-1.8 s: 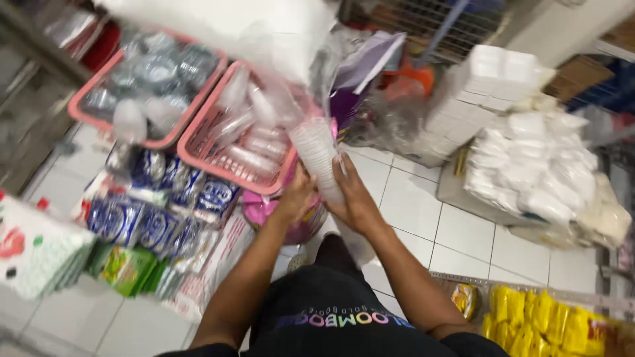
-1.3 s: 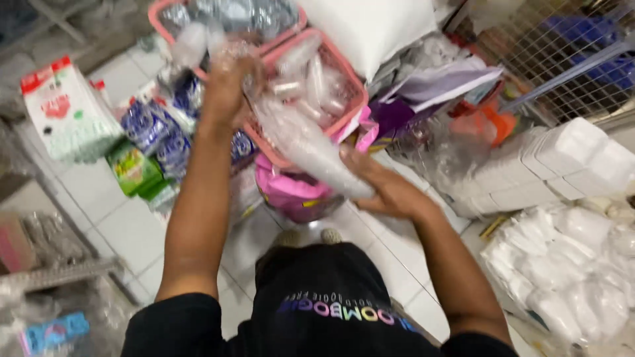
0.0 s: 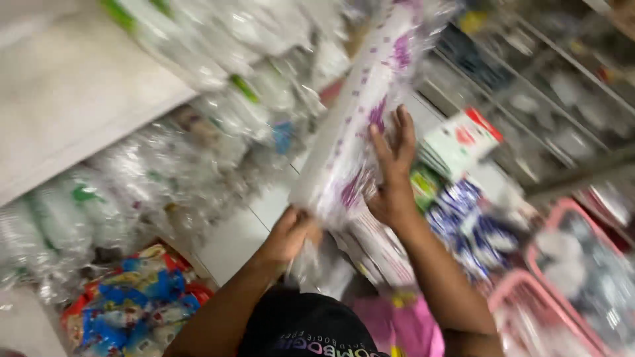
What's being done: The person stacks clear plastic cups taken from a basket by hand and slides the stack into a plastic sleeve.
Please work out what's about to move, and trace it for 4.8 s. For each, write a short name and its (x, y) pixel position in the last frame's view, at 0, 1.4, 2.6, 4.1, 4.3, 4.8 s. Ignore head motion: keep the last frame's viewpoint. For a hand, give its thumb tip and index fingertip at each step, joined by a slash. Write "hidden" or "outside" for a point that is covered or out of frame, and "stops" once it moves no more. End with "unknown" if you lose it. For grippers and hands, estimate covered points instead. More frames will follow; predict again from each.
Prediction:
long plastic sleeve of cups with purple print: (359, 114) outside hidden hidden hidden hidden
stack of clear plastic cups: hidden hidden hidden (470, 327) (450, 346) outside
short stack of clear plastic cups: (541, 345) (541, 345) (541, 345) (547, 351) (542, 348) outside
left hand: (313, 215)/(314, 218) (308, 80)/(308, 64) (360, 252)/(365, 250) (474, 347)/(478, 308) outside/(455, 324) outside/(448, 334)
right hand: (364, 171)/(380, 125) (319, 29)/outside (386, 303)/(398, 301) (515, 355)/(527, 355) outside outside

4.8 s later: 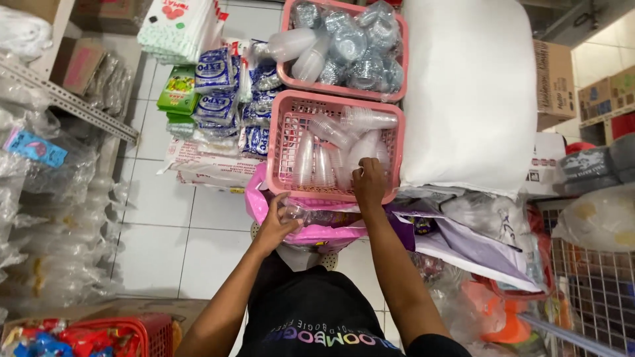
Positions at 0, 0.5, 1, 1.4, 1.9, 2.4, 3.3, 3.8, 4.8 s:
stack of clear plastic cups: (293, 213) (277, 190) (257, 185) (244, 179) (267, 215) (305, 240) (296, 229) (266, 188) (328, 237)
short stack of clear plastic cups: (365, 151) (351, 147) (341, 135) (354, 149) (354, 165) (365, 183) (359, 175) (359, 175) (357, 167)
left hand: (301, 223)/(287, 194) (280, 207)/(282, 166) (250, 197)/(265, 176) (237, 191)/(247, 166) (268, 225)/(265, 205) (309, 251)/(300, 227) (295, 241)/(298, 216) (258, 196)/(268, 179) (321, 238)/(320, 226)
right hand: (360, 169)/(362, 165) (343, 174)/(340, 164) (292, 189)/(293, 175) (345, 181)/(356, 165) (366, 184)/(369, 175) (382, 205)/(379, 193) (350, 211)/(353, 197) (361, 198)/(369, 187) (352, 188)/(357, 174)

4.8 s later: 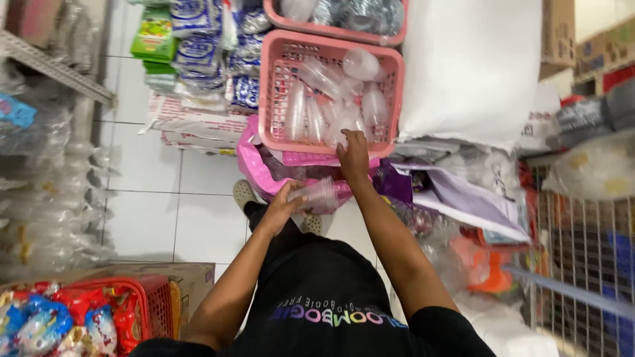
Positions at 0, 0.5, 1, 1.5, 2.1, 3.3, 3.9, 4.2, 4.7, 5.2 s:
stack of clear plastic cups: (314, 196) (280, 203) (275, 198) (281, 189) (283, 157) (281, 166) (323, 208) (301, 206) (285, 199) (302, 190)
left hand: (306, 197)/(305, 186) (271, 208)/(271, 199) (267, 202)/(265, 192) (271, 191)/(269, 181) (273, 149)/(275, 132) (268, 160)/(267, 154) (311, 203)/(311, 196) (286, 206)/(286, 200) (270, 200)/(271, 197) (288, 185)/(288, 180)
right hand: (339, 145)/(343, 130) (328, 149)/(333, 132) (343, 141)/(344, 124) (348, 160)/(360, 134) (329, 158)/(331, 144) (385, 160)/(392, 148) (348, 204)/(351, 185) (363, 154)/(368, 137) (370, 152)/(370, 138) (344, 184)/(339, 169)

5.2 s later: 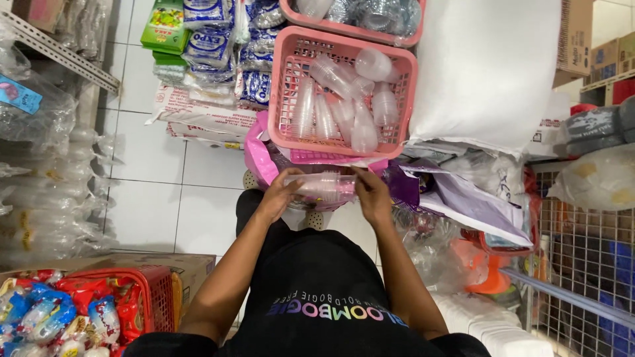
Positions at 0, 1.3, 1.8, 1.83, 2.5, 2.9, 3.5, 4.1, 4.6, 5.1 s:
stack of clear plastic cups: (315, 185) (303, 188) (315, 188) (315, 187) (322, 190) (308, 187) (301, 172) (307, 199) (286, 175) (246, 123)
short stack of clear plastic cups: (363, 129) (365, 137) (369, 134) (369, 134) (369, 134) (361, 133) (355, 139) (355, 139) (359, 136) (358, 133)
left hand: (301, 179)/(301, 174) (280, 186)/(285, 183) (296, 182)/(296, 177) (298, 183)/(297, 177) (302, 189)/(305, 185) (290, 185)/(294, 182) (282, 172)/(282, 164) (300, 191)/(302, 181) (278, 174)/(289, 169) (235, 118)/(249, 116)
right hand: (358, 183)/(354, 167) (386, 160)/(390, 153) (377, 188)/(379, 177) (373, 188)/(375, 178) (352, 178)/(354, 160) (367, 156)/(371, 146) (391, 170)/(388, 163) (339, 205)/(334, 184) (357, 158)/(363, 144) (360, 143)/(365, 132)

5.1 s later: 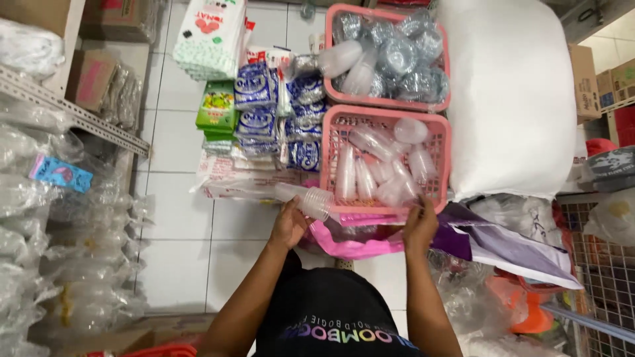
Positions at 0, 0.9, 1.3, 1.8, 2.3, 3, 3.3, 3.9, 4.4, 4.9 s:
stack of clear plastic cups: (305, 199) (273, 164) (275, 161) (304, 174) (355, 200) (351, 192) (328, 179) (292, 165) (315, 167) (310, 169)
left hand: (295, 197)/(305, 191) (271, 164)/(282, 158) (274, 161)/(290, 160) (304, 178)/(319, 175) (355, 201)/(366, 196) (349, 189)/(359, 189) (326, 179)/(335, 177) (290, 163)/(304, 167) (313, 163)/(328, 169) (302, 160)/(321, 165)
right hand: (417, 205)/(420, 194) (309, 176)/(310, 162) (373, 192)/(398, 170) (415, 191)/(417, 179) (451, 206)/(451, 192) (409, 232)/(408, 212) (359, 203)/(363, 183) (396, 194)/(399, 178) (384, 216)/(392, 201) (340, 194)/(340, 179)

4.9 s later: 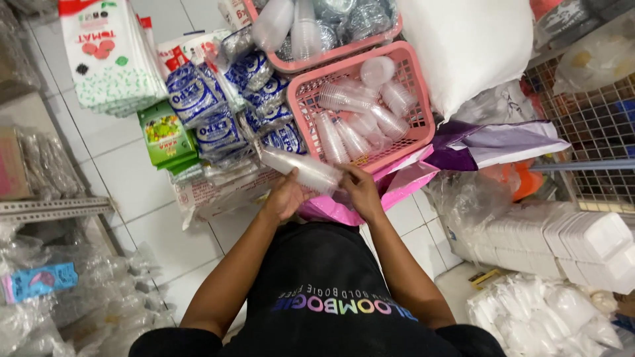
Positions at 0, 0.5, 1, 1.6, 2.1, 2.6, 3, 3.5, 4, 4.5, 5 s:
stack of clear plastic cups: (302, 170) (279, 168) (349, 171) (321, 175) (214, 183) (245, 168) (290, 157) (294, 161) (271, 176) (254, 175) (278, 175)
clear plastic cup: (273, 24) (273, 24) (273, 24) (273, 24) (269, 31) (336, 95) (355, 164) hidden hidden hidden hidden
left hand: (292, 165)/(309, 160) (276, 174)/(288, 159) (350, 175)/(352, 164) (320, 181)/(325, 167) (208, 189)/(214, 178) (241, 170)/(255, 161) (287, 158)/(302, 153) (289, 161)/(304, 156) (262, 175)/(278, 169) (249, 176)/(262, 170) (272, 176)/(285, 170)
right hand: (342, 180)/(335, 165) (382, 141)/(389, 123) (404, 158)/(395, 151) (363, 113)/(363, 109) (265, 40)/(255, 23) (349, 94)/(346, 71) (377, 164)/(378, 154) (392, 175)/(393, 161) (331, 170)/(330, 155) (344, 156)/(342, 140) (388, 169)/(391, 150)

